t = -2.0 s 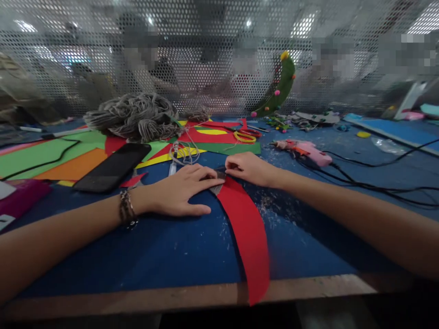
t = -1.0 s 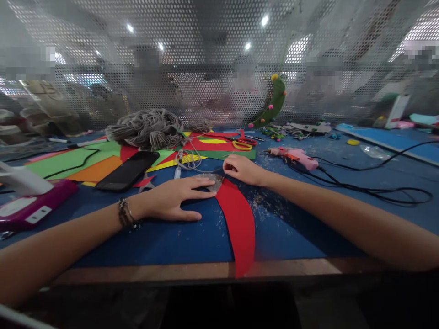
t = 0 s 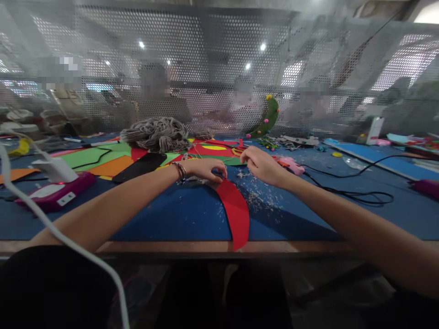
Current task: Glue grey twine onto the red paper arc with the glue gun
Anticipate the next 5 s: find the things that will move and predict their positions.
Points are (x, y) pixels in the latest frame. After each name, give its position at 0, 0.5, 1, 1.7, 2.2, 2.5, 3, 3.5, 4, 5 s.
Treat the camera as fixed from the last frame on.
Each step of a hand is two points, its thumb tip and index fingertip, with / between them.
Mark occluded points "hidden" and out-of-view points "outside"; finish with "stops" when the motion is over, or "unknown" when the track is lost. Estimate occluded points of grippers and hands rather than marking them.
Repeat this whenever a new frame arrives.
red paper arc with twine-wrapped tip: (233, 202) (237, 200) (240, 198) (237, 167) (247, 197) (242, 193) (239, 191) stops
pink glue gun: (288, 164) (288, 164) (288, 164) (285, 163) (284, 162) (285, 160) (265, 165) (264, 166) (263, 168) (256, 176)
left hand: (224, 183)/(228, 178) (216, 188)/(220, 177) (218, 182)/(219, 173) (216, 171)/(213, 170) (211, 192)/(208, 195) (210, 188)/(212, 195) (209, 189)/(215, 195) (208, 195)/(217, 200) stops
right hand: (249, 163)/(244, 165) (245, 169)/(240, 173) (236, 185)/(231, 180) (248, 167)/(245, 171) (276, 168)/(284, 173) (287, 166)/(291, 166) (259, 173)/(269, 171) (257, 175)/(266, 172) (255, 178)/(261, 173) (250, 183)/(249, 171)

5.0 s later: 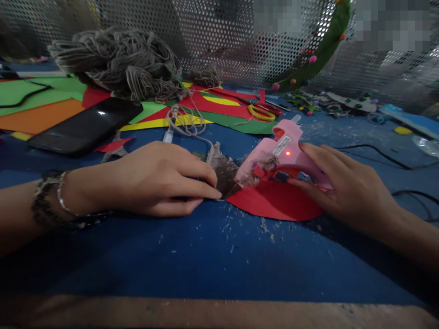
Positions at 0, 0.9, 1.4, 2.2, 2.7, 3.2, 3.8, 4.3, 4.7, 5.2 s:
pink glue gun: (283, 155) (285, 154) (285, 155) (288, 152) (285, 154) (286, 152) (286, 152) (289, 150) (298, 143) (302, 140)
right hand: (292, 180)/(286, 152) (296, 178)/(295, 149) (297, 179)/(297, 150) (298, 174)/(301, 148) (297, 175)/(294, 148) (303, 172)/(294, 146) (301, 173)/(295, 148) (305, 172)/(297, 149) (316, 165)/(304, 144) (321, 158)/(314, 139)

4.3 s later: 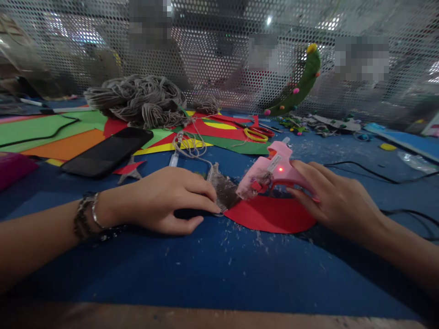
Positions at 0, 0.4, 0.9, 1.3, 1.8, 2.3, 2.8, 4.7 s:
red paper arc with twine-wrapped tip: (261, 214) (263, 213) (264, 213) (264, 212) (265, 213) (264, 214) (254, 221) (258, 211)
pink glue gun: (275, 170) (283, 164) (286, 161) (290, 159) (302, 147) (314, 154) (319, 158) (319, 158)
grey twine strand: (204, 161) (204, 161) (204, 161) (204, 161) (204, 161) (202, 163) (200, 169) (227, 167)
left hand: (201, 214)/(219, 217) (201, 213)/(218, 216) (202, 213)/(218, 216) (201, 211)/(217, 215) (204, 213)/(218, 214) (199, 198)/(200, 205) (201, 187)/(201, 190) unknown
right hand: (289, 188)/(284, 168) (299, 183)/(289, 164) (303, 176)/(298, 160) (306, 173)/(304, 158) (313, 166)/(313, 147) (320, 158)/(321, 164) (222, 208)/(206, 223) (233, 187)/(242, 195)

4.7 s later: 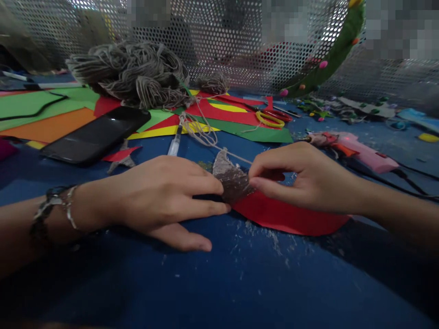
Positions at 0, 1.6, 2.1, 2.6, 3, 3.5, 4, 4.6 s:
grey twine strand: (239, 157) (248, 155) stops
right hand: (248, 183)/(259, 194) (263, 181)/(278, 188) (264, 180)/(282, 185) (263, 178)/(276, 186) (264, 175)/(276, 185) (264, 177)/(273, 185) (263, 177)/(272, 186) (263, 176)/(274, 183)

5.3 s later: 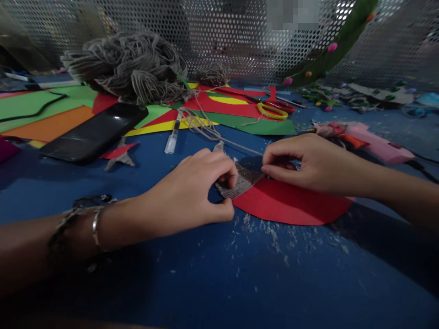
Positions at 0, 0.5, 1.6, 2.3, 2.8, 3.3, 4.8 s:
red paper arc with twine-wrapped tip: (278, 200) (277, 201) (276, 201) (275, 202) (273, 201) (274, 203) (291, 187)
grey twine strand: (246, 149) (246, 149) (244, 150) (244, 150) (245, 149) (242, 149) (216, 139)
left hand: (221, 198)/(227, 192) (221, 197)/(226, 193) (220, 212)/(248, 192) (209, 211)/(235, 197) (201, 209)/(227, 201) (200, 200)/(223, 201) (188, 130)/(192, 126)
right hand: (262, 171)/(275, 178) (262, 174)/(279, 180) (262, 172)/(272, 177) (261, 173)/(272, 177) (260, 172)/(273, 177) (260, 171)/(267, 179) (294, 202)/(275, 193)

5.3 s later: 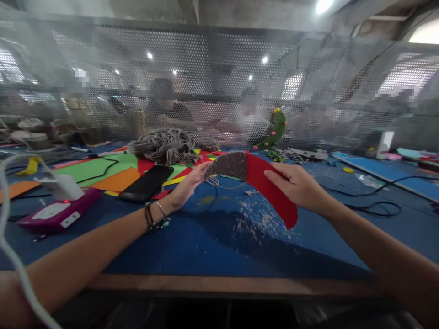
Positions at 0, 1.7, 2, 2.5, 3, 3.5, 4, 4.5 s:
red paper arc with twine-wrapped tip: (262, 177) (276, 174) (273, 176) (271, 177) (264, 184) (273, 176) (282, 172) (286, 169)
grey twine strand: (226, 187) (226, 187) (226, 187) (248, 186) (239, 211) (252, 188) (256, 181) (248, 197)
left hand: (206, 178)/(215, 169) (168, 178)/(163, 166) (188, 166)/(182, 151) (250, 172)/(248, 180) (251, 192)/(253, 191) (245, 185)/(248, 196) (246, 191)/(247, 202) (212, 239)/(223, 230)
right hand: (262, 173)/(269, 185) (274, 176)/(276, 170) (269, 176)/(273, 173) (268, 175)/(270, 173) (259, 182)/(258, 181) (268, 178)/(269, 174) (279, 173)/(280, 168) (282, 171)/(284, 167)

